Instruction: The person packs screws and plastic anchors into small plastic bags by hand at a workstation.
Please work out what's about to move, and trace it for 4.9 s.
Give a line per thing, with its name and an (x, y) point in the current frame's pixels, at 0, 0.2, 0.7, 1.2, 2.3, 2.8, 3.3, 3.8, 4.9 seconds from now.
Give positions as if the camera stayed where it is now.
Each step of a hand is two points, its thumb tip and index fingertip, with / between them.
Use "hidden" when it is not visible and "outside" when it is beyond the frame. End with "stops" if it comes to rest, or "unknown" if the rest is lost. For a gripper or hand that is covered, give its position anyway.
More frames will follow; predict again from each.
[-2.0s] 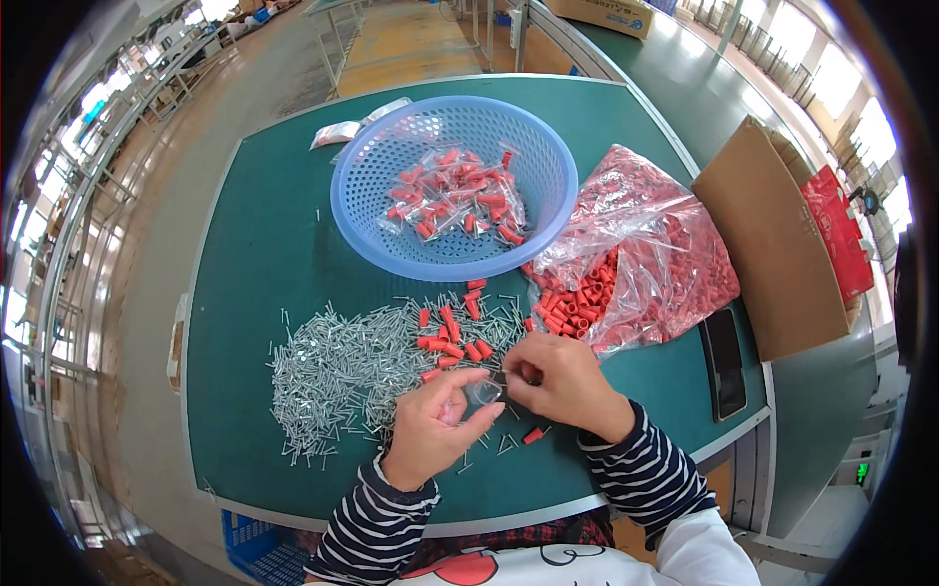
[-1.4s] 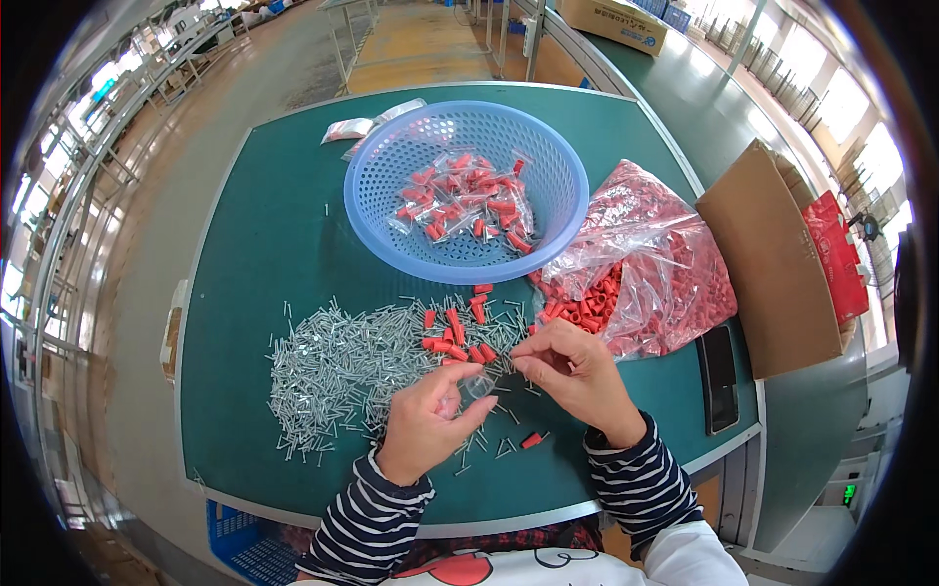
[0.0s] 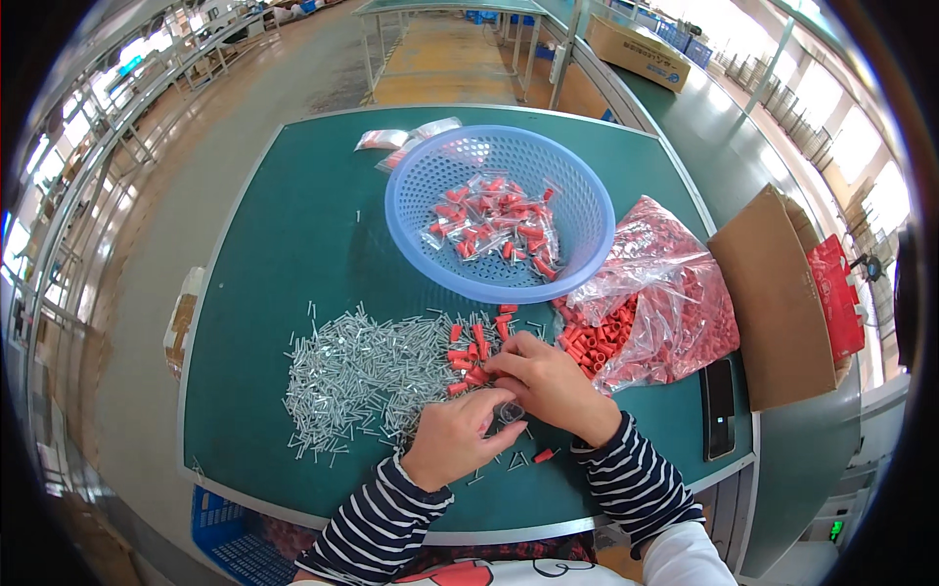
small clear plastic bag: (508, 413) (504, 410) (497, 403) (494, 408) (508, 410) (526, 363) hidden hidden hidden
small clear plastic bag: hidden hidden hidden hidden hidden hidden hidden (486, 402) (507, 390)
red plastic anchor: hidden hidden (507, 402) (499, 401) hidden (518, 365) hidden hidden hidden
left hand: (521, 427)/(512, 398) (518, 426)/(506, 397) (514, 417)/(501, 385) (514, 424)/(503, 390) (499, 416)/(497, 407) (499, 403)/(495, 382) (492, 406)/(495, 381) (510, 430)/(495, 370) (485, 397)/(485, 390)
right hand: (502, 385)/(490, 366) (510, 377)/(501, 365) (522, 409)/(512, 386) (515, 423)/(513, 402) (518, 409)/(518, 402) (543, 369)/(529, 356) (490, 434)/(488, 417) (502, 423)/(506, 406) (520, 394)/(521, 393)

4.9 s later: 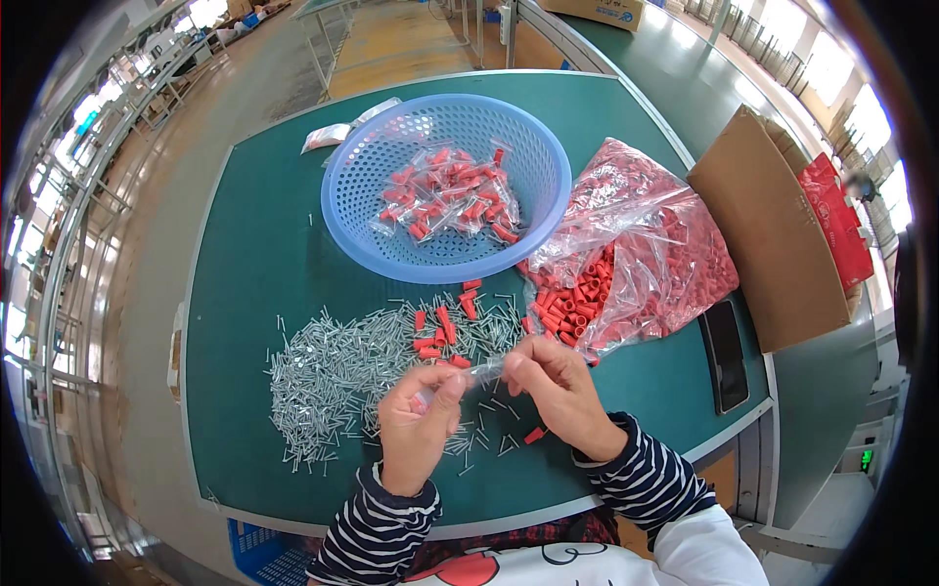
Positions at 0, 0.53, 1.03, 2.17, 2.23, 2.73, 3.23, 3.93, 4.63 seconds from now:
small clear plastic bag: (484, 372) (485, 375) (481, 399) (483, 396) (482, 396) (477, 401) (474, 389) (480, 372) (476, 399)
bunch of small clear plastic bags: (421, 400) (437, 407) (421, 417) (445, 413) (446, 413) (445, 416) (437, 404) (440, 412) (451, 421)
left hand: (460, 383)/(461, 375) (478, 394)/(471, 374) (470, 401)/(457, 395) (476, 401)/(473, 394) (475, 401)/(472, 394) (467, 403)/(465, 402) (459, 393)/(455, 395) (467, 395)/(468, 387) (492, 417)/(485, 372)
right hand: (498, 374)/(501, 372) (495, 374)/(491, 367) (484, 390)/(481, 371) (491, 403)/(496, 390) (490, 404)/(495, 392) (485, 409)/(489, 398) (494, 399)/(497, 386) (495, 401)/(489, 384) (518, 420)/(495, 404)

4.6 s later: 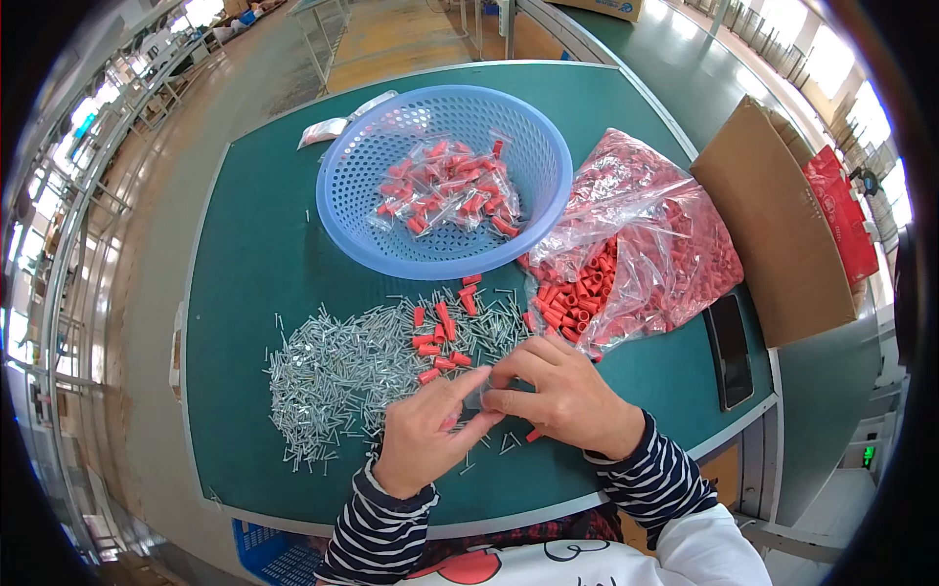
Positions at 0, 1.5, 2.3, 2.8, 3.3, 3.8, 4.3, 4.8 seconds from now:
small clear plastic bag: (475, 397) (456, 383) (417, 362) (431, 371) (446, 380) (457, 387) (464, 380) (494, 386)
bunch of small clear plastic bags: (450, 420) (431, 400) (388, 384) (407, 390) (427, 395) (441, 404) (433, 399) (452, 397)
red plastic anchor: (461, 359) hidden hidden hidden (453, 379) (467, 382) (463, 380) hidden
left hand: (492, 416)/(484, 370) (476, 395)/(456, 362) (434, 370)/(410, 346) unknown
right hand: (518, 418)/(494, 402) (472, 384)/(468, 372) (466, 365)/(455, 349) (464, 393)/(453, 378) (470, 385)/(454, 363) (486, 390)/(474, 360) (499, 388)/(483, 366) (498, 386)/(507, 376)

